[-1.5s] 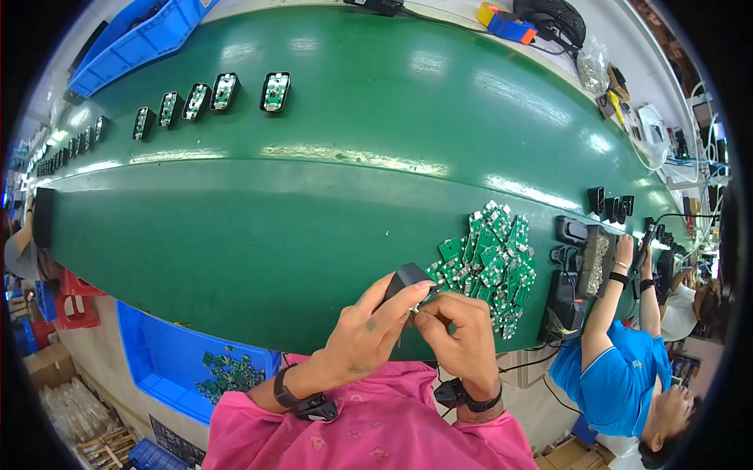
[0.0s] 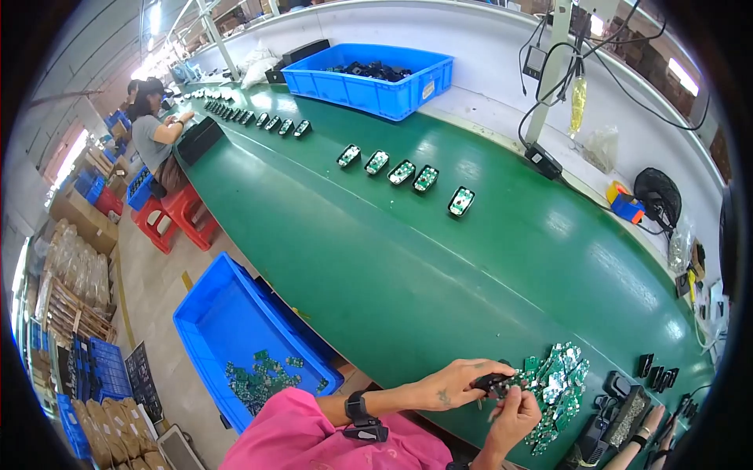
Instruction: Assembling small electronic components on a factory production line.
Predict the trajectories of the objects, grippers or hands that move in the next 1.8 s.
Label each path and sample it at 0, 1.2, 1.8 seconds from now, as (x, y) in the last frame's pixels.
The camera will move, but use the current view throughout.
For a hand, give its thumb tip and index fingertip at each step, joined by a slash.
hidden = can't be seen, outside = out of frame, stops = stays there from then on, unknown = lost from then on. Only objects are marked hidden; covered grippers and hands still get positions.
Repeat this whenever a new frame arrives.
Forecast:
left hand: (484, 394)/(512, 370) (485, 376)/(498, 360) (488, 368)/(501, 355)
right hand: (514, 388)/(506, 399) (493, 388)/(495, 388) (496, 378)/(507, 357)

